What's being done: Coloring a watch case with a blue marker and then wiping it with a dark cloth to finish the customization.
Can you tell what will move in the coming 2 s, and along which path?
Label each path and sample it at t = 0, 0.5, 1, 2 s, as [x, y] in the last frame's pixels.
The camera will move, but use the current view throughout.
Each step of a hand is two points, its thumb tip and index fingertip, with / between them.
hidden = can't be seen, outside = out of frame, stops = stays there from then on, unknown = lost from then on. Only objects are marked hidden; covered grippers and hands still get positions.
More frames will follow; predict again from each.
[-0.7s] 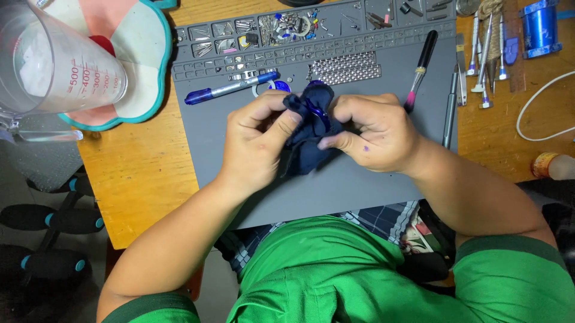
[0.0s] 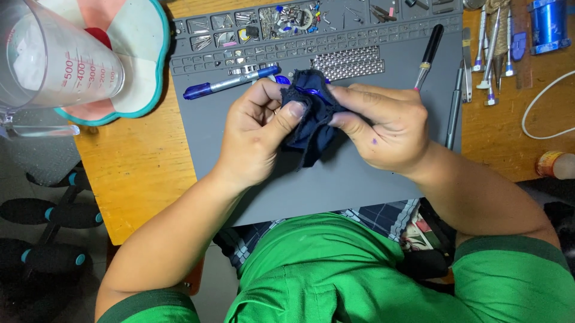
dark navy cloth: [310, 119] [314, 122] [324, 139] [329, 142]
blue-colored watch case: [313, 94] [310, 102] [321, 124] hidden
left hand: [301, 103]/[295, 103] [302, 112]/[289, 105] [315, 131]/[308, 124] [320, 135]/[325, 125]
right hand: [333, 109]/[329, 96] [331, 107]/[329, 109] [333, 114]/[339, 123] [324, 114]/[334, 127]

